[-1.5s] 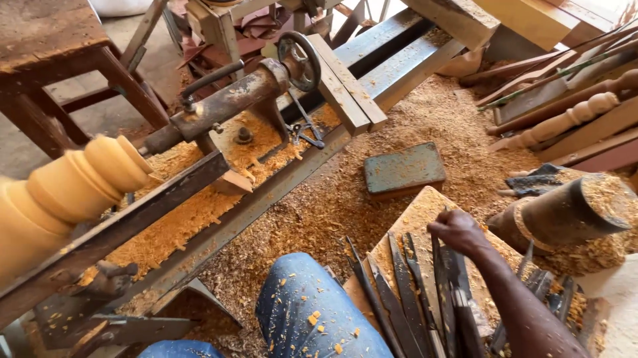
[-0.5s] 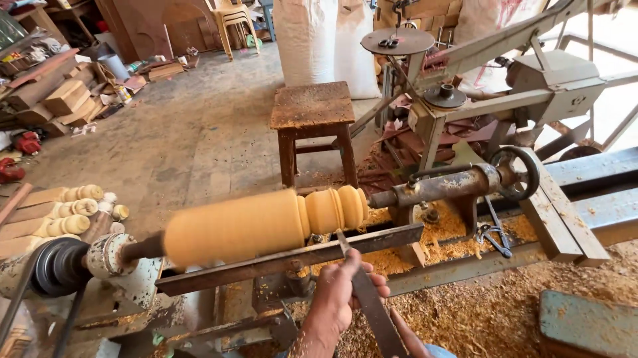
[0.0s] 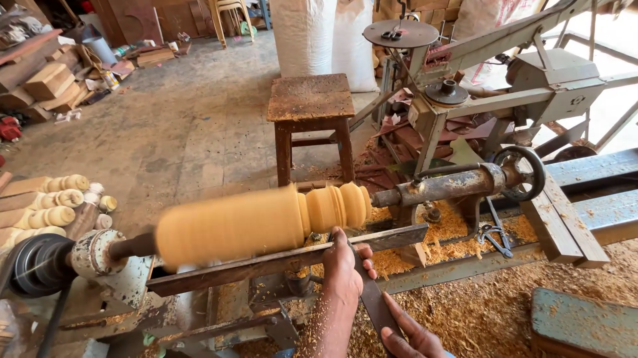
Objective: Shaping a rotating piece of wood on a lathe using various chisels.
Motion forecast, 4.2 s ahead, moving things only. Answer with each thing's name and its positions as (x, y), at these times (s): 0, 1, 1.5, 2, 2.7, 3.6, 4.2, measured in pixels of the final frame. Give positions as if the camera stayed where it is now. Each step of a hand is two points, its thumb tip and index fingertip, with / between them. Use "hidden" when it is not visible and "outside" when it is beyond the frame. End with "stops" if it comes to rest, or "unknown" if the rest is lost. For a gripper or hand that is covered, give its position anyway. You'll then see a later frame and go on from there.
flat dark steel chisel: (374, 300) (388, 301) (376, 306) (370, 310) (372, 307) (388, 297) (377, 300)
left hand: (333, 227)/(359, 242) (338, 232)/(354, 236) (351, 229)/(361, 235) (356, 229)/(372, 247) (353, 228)/(361, 236) (338, 233)/(348, 236) (345, 228)/(352, 232)
right hand: (386, 331)/(385, 300) (400, 326)/(393, 298) (383, 334)/(390, 302) (371, 337)/(386, 308) (375, 335)/(387, 307) (400, 319)/(397, 292) (384, 327)/(391, 300)

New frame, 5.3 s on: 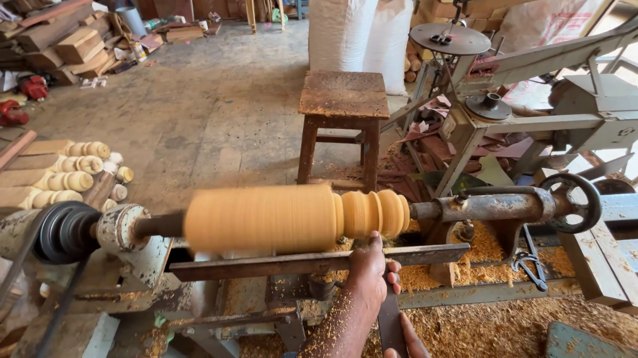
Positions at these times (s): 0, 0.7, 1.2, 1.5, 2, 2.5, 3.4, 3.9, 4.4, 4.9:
flat dark steel chisel: (389, 312) (407, 307) (401, 306) (399, 306) (390, 304) (399, 306) (398, 307) (383, 312) (385, 317) (390, 319)
left hand: (373, 232)/(380, 236) (360, 233)/(382, 251) (357, 235)/(370, 242) (359, 233)/(372, 243) (369, 233)/(373, 243) (361, 232)/(369, 240) (361, 233)/(371, 245) (377, 236)/(380, 243) stops
right hand: (389, 343)/(405, 315) (421, 330)/(417, 302) unknown

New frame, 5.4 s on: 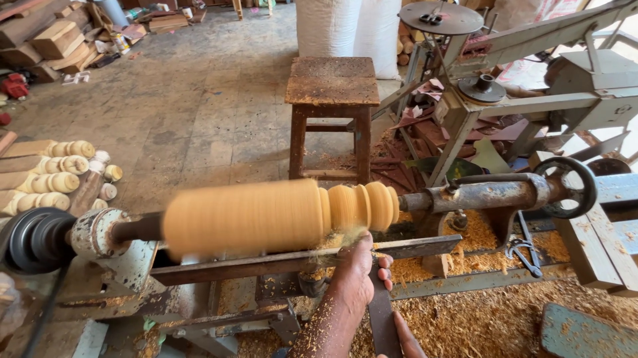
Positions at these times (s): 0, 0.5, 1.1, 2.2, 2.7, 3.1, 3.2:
flat dark steel chisel: (380, 307) (382, 307) (400, 296) (370, 300) (372, 302) (386, 297) (389, 293)
left hand: (363, 231)/(370, 238) (359, 230)/(368, 239) (350, 231)/(364, 241) (337, 228)/(351, 239) (349, 231)/(354, 233) (340, 232)/(354, 239) (338, 231)/(369, 247)
right hand: (378, 344)/(399, 312) (384, 340)/(401, 306) (423, 328)/(418, 293) (385, 302)/(376, 304) unknown

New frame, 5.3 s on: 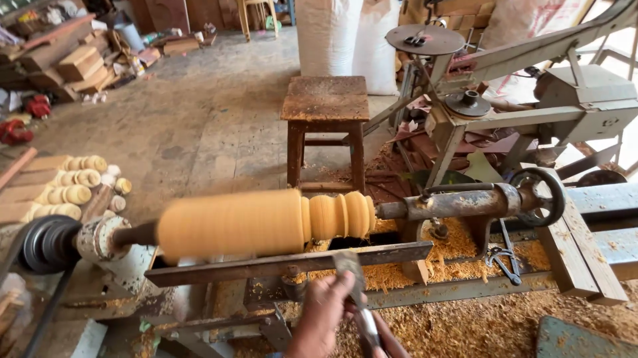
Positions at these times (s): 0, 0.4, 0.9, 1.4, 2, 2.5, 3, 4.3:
wide chisel with wooden handle: (365, 318) (353, 293) (365, 294) (368, 285) (370, 285) (369, 287) stops
left hand: (349, 275)/(357, 290) (326, 255)/(335, 277) (334, 260)/(341, 282) (332, 257)/(343, 277) (333, 254)/(347, 279) (335, 255)/(348, 281) (339, 254)/(348, 280) (339, 254)/(344, 276)

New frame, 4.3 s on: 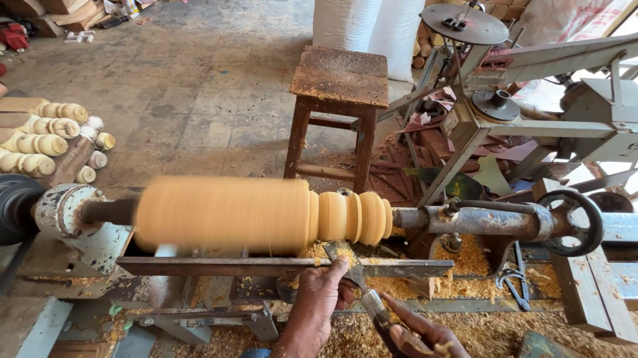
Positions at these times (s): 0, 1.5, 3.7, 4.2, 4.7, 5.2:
wide chisel with wooden handle: (372, 302) (365, 302) (339, 313) (339, 315) (350, 309) (369, 313)
left hand: (345, 258)/(348, 283) (347, 260)/(348, 279) (361, 267)/(368, 289) (359, 266)/(367, 274) (355, 260)/(365, 281) (359, 263)/(375, 281)
right hand: (395, 327)/(387, 295) (378, 332)/(380, 301) unknown

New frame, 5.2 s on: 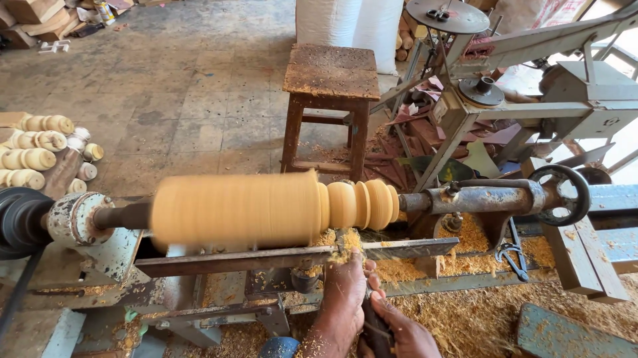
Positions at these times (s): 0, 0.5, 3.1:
wide chisel with wooden handle: (367, 296) (379, 288) (364, 294)
right hand: (376, 320)/(379, 289) (400, 294)/(386, 319) unknown

